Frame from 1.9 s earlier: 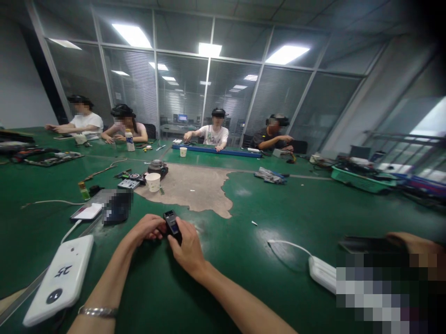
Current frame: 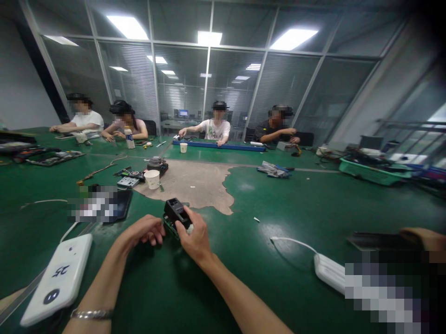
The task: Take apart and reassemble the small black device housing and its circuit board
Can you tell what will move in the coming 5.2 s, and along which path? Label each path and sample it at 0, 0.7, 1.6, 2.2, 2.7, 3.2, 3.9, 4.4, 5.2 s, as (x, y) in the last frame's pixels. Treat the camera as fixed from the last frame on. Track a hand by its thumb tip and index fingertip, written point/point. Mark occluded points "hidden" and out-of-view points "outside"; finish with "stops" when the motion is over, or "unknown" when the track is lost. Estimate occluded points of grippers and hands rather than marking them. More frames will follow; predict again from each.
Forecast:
small black device housing: (178, 214) (174, 222) (176, 219) (194, 212) (192, 213) (178, 216) (175, 225) (176, 223) (193, 212)
right hand: (181, 223)/(185, 207) (176, 229)/(178, 213) (179, 230)/(187, 208) (195, 219)/(201, 205) (193, 223)/(199, 206) (181, 225)/(186, 207) (177, 236)/(181, 213) (179, 234)/(181, 214) (198, 220)/(201, 205)

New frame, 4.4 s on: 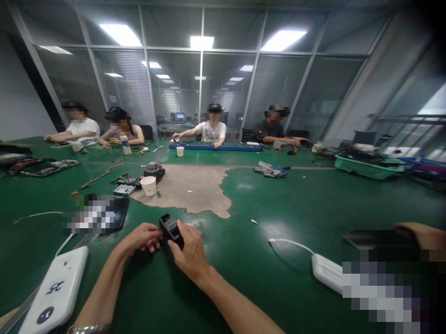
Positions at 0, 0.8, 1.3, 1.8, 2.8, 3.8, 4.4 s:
small black device housing: (171, 231) (189, 218) (189, 217) (176, 221) (172, 233) (191, 217) (189, 219)
right hand: (175, 242)/(177, 221) (195, 226)/(196, 210) (194, 226)/(196, 211) (181, 231)/(185, 212) (173, 241)/(175, 227) (194, 224)/(198, 210) (191, 226)/(195, 210)

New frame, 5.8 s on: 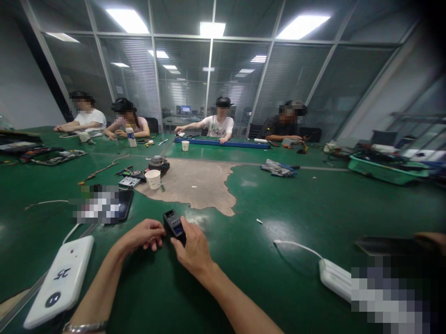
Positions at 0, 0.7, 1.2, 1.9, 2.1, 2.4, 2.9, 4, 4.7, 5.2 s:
small black device housing: (174, 226) (194, 215) (194, 215) (174, 224) (174, 224) (173, 224) (172, 232) (182, 208) (193, 215) (186, 210)
right hand: (177, 240)/(183, 216) (196, 223)/(202, 207) (196, 224)/(201, 208) (177, 238)/(182, 216) (178, 237)/(182, 216) (177, 237)/(181, 215) (174, 245)/(178, 222) (183, 220)/(192, 202) (193, 225)/(202, 208) (187, 220)/(195, 204)

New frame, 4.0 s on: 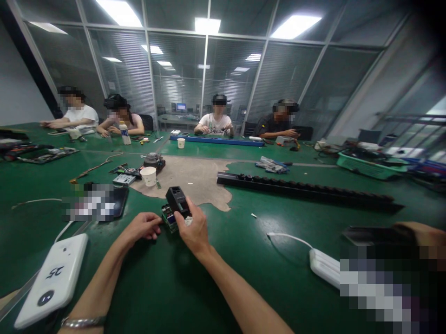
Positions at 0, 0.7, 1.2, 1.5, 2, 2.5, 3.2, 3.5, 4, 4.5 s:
small black device housing: (178, 202) (189, 210) (182, 205) (170, 212) (167, 220) (168, 220) (192, 207) (192, 210) (190, 207) (169, 213)
right hand: (179, 214)/(188, 197) (190, 220)/(198, 202) (183, 214)/(192, 198) (171, 222)/(179, 203) (168, 230)/(174, 210) (169, 230)/(175, 210) (193, 214)/(200, 200) (194, 218)/(199, 205) (191, 213)/(197, 202) (169, 221)/(176, 205)

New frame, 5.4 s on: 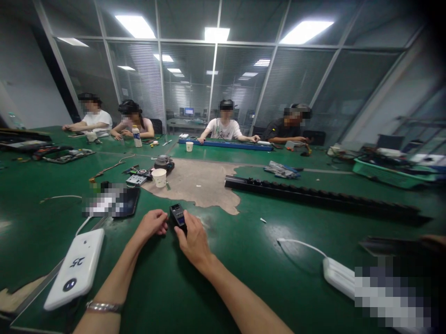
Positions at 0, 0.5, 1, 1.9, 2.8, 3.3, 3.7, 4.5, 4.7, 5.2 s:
small black device housing: (178, 219) (200, 204) (207, 210) (207, 205) (178, 215) (183, 218) (183, 216) (199, 201) (201, 207) (200, 208)
right hand: (180, 228)/(184, 210) (201, 211)/(207, 198) (209, 217)/(214, 204) (207, 213)/(216, 200) (180, 225)/(184, 207) (181, 231)/(193, 207) (187, 227)/(192, 208) (203, 211)/(208, 198) (204, 214)/(209, 202) (204, 216)/(208, 202)

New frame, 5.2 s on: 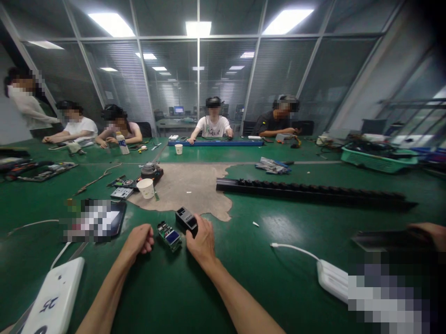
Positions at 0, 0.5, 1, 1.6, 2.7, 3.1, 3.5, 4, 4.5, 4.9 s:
small black device housing: (187, 222) (169, 229) (165, 237) (167, 235) (185, 221) (177, 220) (166, 234) (165, 233) (165, 238) (169, 223)
right hand: (192, 231)/(195, 214) (170, 239)/(177, 219) (168, 248)/(172, 227) (167, 249)/(176, 223) (188, 232)/(194, 214) (181, 231)/(189, 213) (168, 247)/(174, 223) (168, 247)/(171, 225) (166, 253)/(171, 228) (174, 238)/(179, 216)

